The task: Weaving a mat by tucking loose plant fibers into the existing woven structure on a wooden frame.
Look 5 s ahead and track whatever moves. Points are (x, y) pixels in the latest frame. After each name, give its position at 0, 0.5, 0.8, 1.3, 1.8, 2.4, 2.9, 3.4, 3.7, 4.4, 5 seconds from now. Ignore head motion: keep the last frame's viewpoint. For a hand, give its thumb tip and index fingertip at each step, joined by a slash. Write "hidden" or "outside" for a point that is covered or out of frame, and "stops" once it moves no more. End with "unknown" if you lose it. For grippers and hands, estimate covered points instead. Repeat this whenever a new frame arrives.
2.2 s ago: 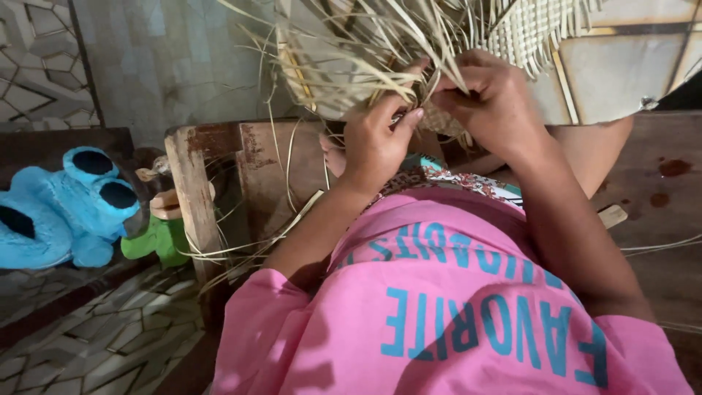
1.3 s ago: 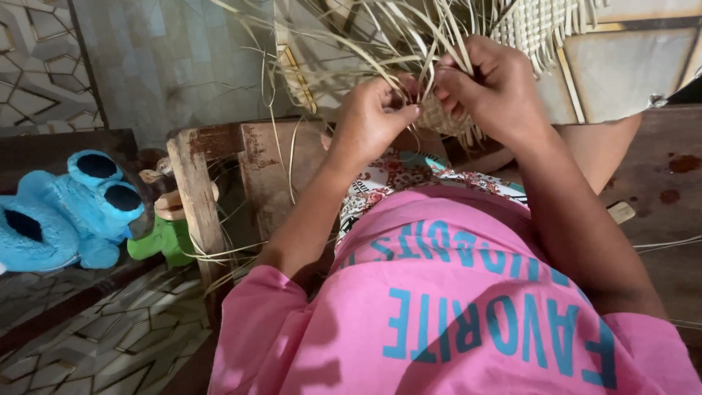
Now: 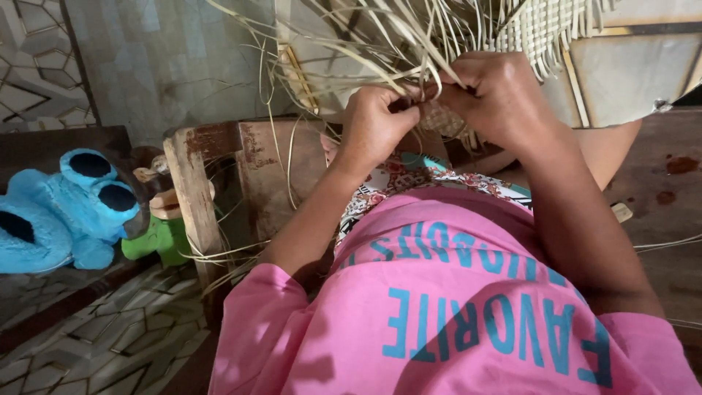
left hand: (424, 108)/(429, 99) (425, 109)/(398, 120) (424, 109)/(412, 119) (427, 102)/(421, 105) (427, 103)/(430, 96) (420, 110)/(397, 123) (441, 111)/(420, 118) (427, 110)/(399, 125) (426, 113)/(403, 120) (429, 106)/(397, 120) (434, 108)/(399, 125)
right hand: (437, 89)/(435, 90) (445, 81)/(451, 80) (445, 62)/(444, 58) (429, 72)/(435, 74) (440, 90)/(437, 76) (448, 55)/(438, 59) (445, 133)/(447, 128) (444, 92)/(444, 85) (447, 93)/(443, 85) (449, 84)/(498, 103) (435, 71)/(471, 78)

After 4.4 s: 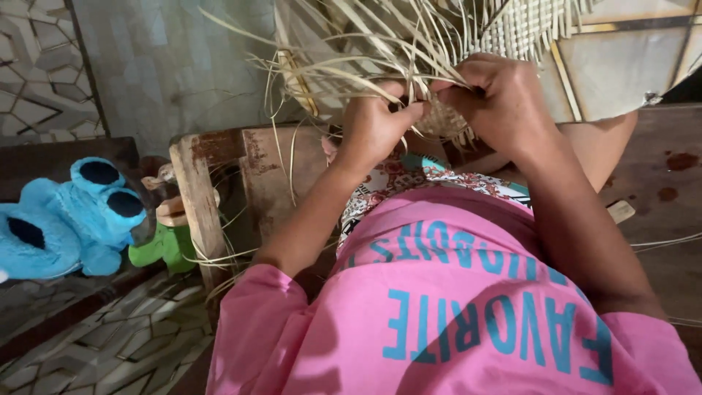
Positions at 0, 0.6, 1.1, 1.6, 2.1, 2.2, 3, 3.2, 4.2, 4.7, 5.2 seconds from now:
left hand: (424, 107)/(394, 121) (429, 109)/(396, 126) (413, 112)/(393, 123) (429, 110)/(408, 127) (431, 111)/(392, 120) (401, 124)/(391, 120) (422, 109)/(396, 123) (407, 117)/(386, 124) (429, 108)/(396, 129) (436, 112)/(417, 116) (419, 115)/(396, 132)
right hand: (441, 84)/(488, 101) (428, 73)/(462, 79) (448, 89)/(454, 97) (443, 87)/(442, 79) (435, 76)/(451, 70) (447, 75)/(459, 72) (434, 76)/(452, 79) (430, 87)/(443, 82) (445, 101)/(466, 93) (457, 89)/(445, 84) (448, 95)/(449, 87)

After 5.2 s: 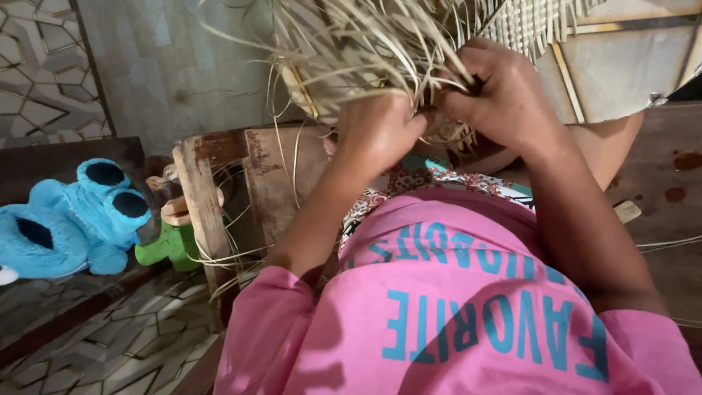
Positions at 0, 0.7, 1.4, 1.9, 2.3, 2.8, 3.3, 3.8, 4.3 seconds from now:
left hand: (418, 117)/(395, 135) (431, 111)/(404, 121) (417, 110)/(393, 118) (432, 107)/(397, 119) (433, 105)/(396, 117) (430, 101)/(394, 118) (427, 100)/(403, 121) (431, 109)/(402, 120) (425, 106)/(395, 123)
right hand: (446, 98)/(448, 90) (462, 81)/(485, 71) (439, 115)/(461, 82) (453, 98)/(448, 87) (459, 83)/(494, 99) (456, 89)/(495, 104) (467, 87)/(464, 86) (438, 88)/(443, 78) (457, 60)/(480, 46)

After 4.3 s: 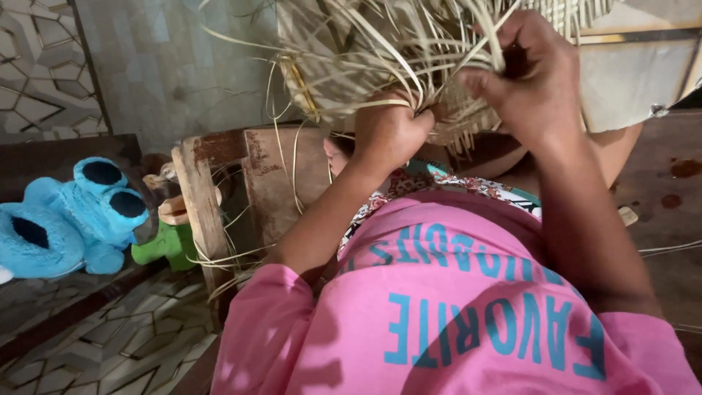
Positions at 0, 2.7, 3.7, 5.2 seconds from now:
woven straw mat with loose fibers: (463, 53) (500, 42) (498, 51) (498, 49)
left hand: (429, 112)/(399, 128) (450, 105)/(411, 130) (431, 110)/(405, 126) (423, 127)/(425, 129)

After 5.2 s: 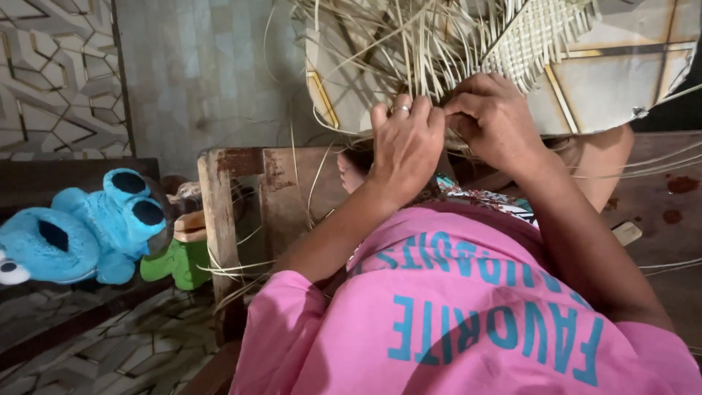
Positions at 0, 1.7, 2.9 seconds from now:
woven straw mat with loose fibers: (494, 55) (491, 61) (490, 71)
left hand: (431, 121)/(433, 123) (419, 125)/(417, 119) (445, 121)/(420, 104)
right hand: (450, 117)/(442, 110) (437, 103)/(429, 99) (647, 93)/(699, 61)

